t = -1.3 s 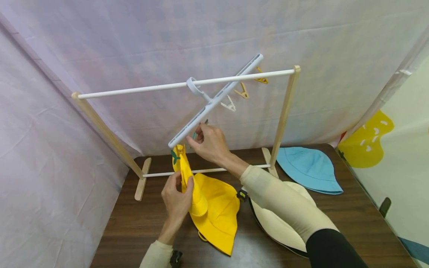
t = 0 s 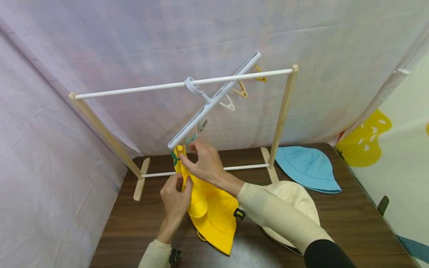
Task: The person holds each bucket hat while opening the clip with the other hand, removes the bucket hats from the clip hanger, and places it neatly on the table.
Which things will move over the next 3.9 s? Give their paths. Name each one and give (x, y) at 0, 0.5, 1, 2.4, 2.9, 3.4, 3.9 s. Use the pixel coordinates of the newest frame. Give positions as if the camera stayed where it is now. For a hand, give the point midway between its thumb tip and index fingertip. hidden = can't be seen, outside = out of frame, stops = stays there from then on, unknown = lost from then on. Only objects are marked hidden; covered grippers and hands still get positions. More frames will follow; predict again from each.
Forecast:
yellow bucket hat with green sprout: (192, 188) (194, 189) (197, 190) (194, 190) (191, 190) (186, 194) (181, 197)
left hand: (194, 177) (196, 177) (197, 179) (194, 179) (191, 181) (186, 185) (180, 185)
right hand: (192, 153) (190, 154) (190, 153) (190, 151) (189, 151) (187, 150) (182, 150)

